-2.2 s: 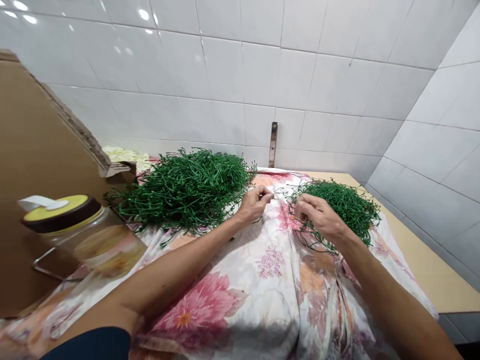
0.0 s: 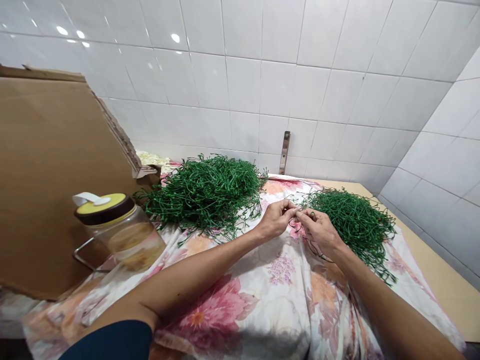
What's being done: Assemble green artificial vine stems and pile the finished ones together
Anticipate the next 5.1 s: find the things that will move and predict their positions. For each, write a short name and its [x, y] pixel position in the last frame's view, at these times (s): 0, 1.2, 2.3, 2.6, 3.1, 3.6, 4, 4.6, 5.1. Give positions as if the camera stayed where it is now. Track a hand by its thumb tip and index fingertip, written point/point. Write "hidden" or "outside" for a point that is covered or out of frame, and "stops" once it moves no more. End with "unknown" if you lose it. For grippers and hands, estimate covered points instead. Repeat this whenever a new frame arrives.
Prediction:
thin green vine stem: [294, 213] [276, 226] hidden hidden hidden hidden hidden hidden hidden
small tangled bunch of green vine stems: hidden hidden hidden hidden hidden hidden [265, 217] [271, 223] [279, 213]
left hand: [298, 210]/[297, 215] [292, 191]/[289, 195] [285, 214]/[287, 209] [290, 225]/[287, 225] [257, 207]/[262, 204] [278, 210]/[280, 211] [260, 182]/[257, 181] [269, 203]/[275, 198] [277, 226]/[281, 221]
right hand: [296, 213]/[298, 224] [364, 198]/[362, 186] [374, 187]/[371, 177] [298, 209]/[293, 199] [296, 208]/[297, 206] [284, 189]/[283, 199] [264, 201]/[271, 207] [271, 168]/[266, 179] [248, 170]/[257, 162]

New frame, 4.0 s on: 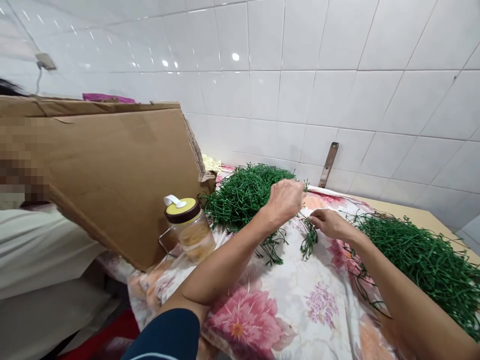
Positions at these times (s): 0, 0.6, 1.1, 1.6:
small tangled bunch of green vine stems: [308, 237] [313, 243] [320, 233] [324, 240]
left hand: [305, 199]/[302, 196] [312, 221]/[319, 217] [318, 247]/[321, 242] [319, 229]/[324, 220]
right hand: [306, 218]/[312, 225] [319, 185]/[310, 194] [291, 182]/[300, 173] [309, 152]/[308, 151]

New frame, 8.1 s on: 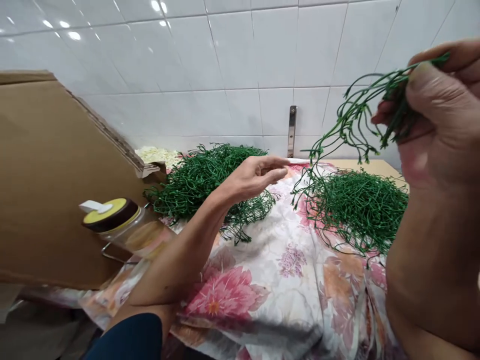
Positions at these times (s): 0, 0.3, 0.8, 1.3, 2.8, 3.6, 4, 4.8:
small tangled bunch of green vine stems: hidden [316, 140] [283, 171] [277, 177] [278, 215] [274, 237] [269, 213] [269, 218]
left hand: [286, 173]/[290, 168] [295, 176]/[300, 167] [271, 140]/[293, 160] [245, 126]/[285, 156] [292, 175]/[283, 180] [294, 182]/[283, 183] [288, 164]/[282, 178] [284, 158]/[279, 168]

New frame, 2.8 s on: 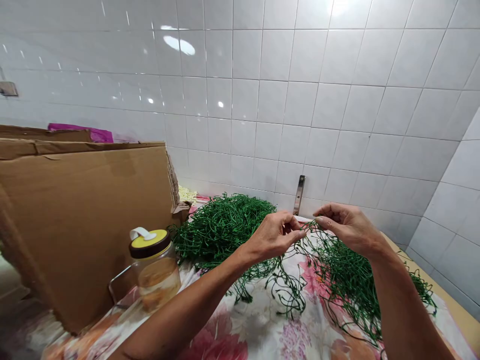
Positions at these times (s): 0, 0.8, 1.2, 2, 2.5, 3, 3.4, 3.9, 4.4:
small tangled bunch of green vine stems: [293, 268] [290, 288] [286, 264] [286, 269] [277, 265] [272, 261] [272, 266] [267, 272] [273, 272]
left hand: [307, 233]/[298, 236] [308, 239]/[299, 238] [306, 224]/[299, 234] [302, 219]/[296, 226] [299, 217]/[293, 225] [301, 216]/[298, 223] [303, 218]/[301, 226] [302, 229]/[298, 233] [305, 227]/[307, 228]
right hand: [315, 219]/[313, 220] [313, 220]/[310, 213] [323, 201]/[314, 208] [307, 220]/[304, 212] [319, 212]/[318, 207] [328, 204]/[320, 204] [307, 219]/[304, 221] [312, 219]/[309, 221] [314, 221]/[311, 224]

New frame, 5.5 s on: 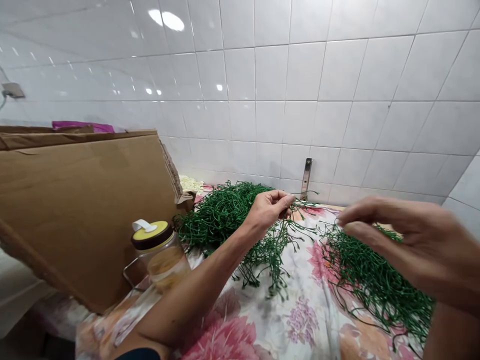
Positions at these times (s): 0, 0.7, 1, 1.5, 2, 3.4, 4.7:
small tangled bunch of green vine stems: [275, 248] [268, 250] [268, 258] [290, 277] [296, 291] [297, 305] [300, 310]
left hand: [297, 196]/[293, 203] [296, 197]/[293, 201] [294, 197]/[291, 198] [310, 218]/[305, 218] [313, 249]/[306, 247] [307, 255]/[299, 259] [311, 263]/[305, 272]

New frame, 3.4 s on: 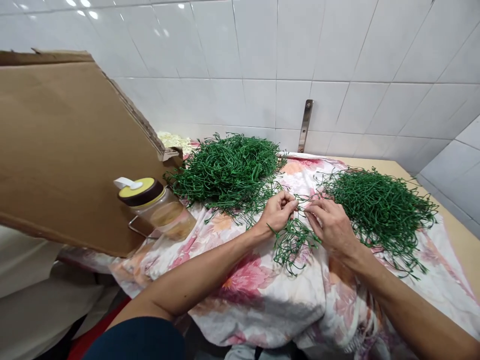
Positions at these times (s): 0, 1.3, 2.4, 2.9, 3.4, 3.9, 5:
small tangled bunch of green vine stems: [293, 240] [295, 243] [293, 239] [298, 231] [296, 237] [297, 242] [294, 242]
left hand: [303, 202]/[295, 205] [307, 208]/[301, 216] [305, 203]/[296, 212] [301, 198]/[295, 205] [302, 201]/[297, 208] [306, 206]/[299, 211] [304, 203]/[296, 209]
right hand: [308, 215]/[305, 213] [304, 224]/[307, 227] [302, 219]/[302, 224] [320, 204]/[316, 203] [310, 213]/[305, 215] [307, 215]/[304, 215] [304, 219]/[305, 222]

